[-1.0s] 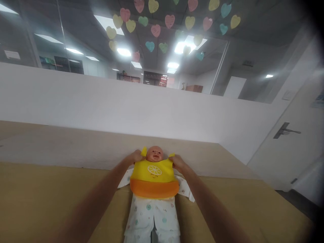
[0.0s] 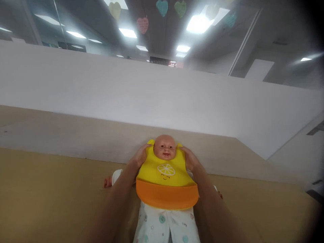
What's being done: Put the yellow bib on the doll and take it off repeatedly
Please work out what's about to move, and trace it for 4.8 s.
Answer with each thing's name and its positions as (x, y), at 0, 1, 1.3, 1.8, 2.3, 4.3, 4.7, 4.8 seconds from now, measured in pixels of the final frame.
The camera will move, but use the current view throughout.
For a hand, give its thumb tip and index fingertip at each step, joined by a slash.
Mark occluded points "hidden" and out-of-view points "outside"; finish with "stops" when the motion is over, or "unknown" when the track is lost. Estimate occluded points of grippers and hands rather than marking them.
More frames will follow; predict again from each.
yellow bib with orange pocket: (166, 177) (168, 186) (168, 186) (168, 189) (168, 190) (169, 196) stops
baby doll in white pajamas: (167, 211) (167, 223) (167, 224) (167, 228) (166, 230) (169, 238) stops
right hand: (178, 149)/(177, 150) (176, 152)/(173, 150) (174, 155)/(172, 151) (176, 157)/(171, 148) (174, 153)/(170, 148) stops

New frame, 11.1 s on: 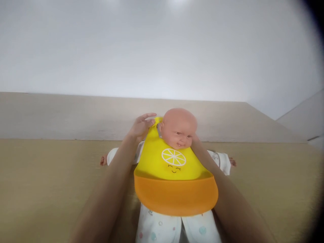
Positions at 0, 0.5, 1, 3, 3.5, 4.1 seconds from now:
baby doll in white pajamas: hidden hidden (178, 220) (177, 218) (177, 214) (173, 207)
left hand: (159, 122)/(156, 116) (159, 120)/(162, 122) (160, 126)/(158, 129) (158, 131)/(160, 131) (154, 129)/(153, 131) (155, 133)/(157, 128)

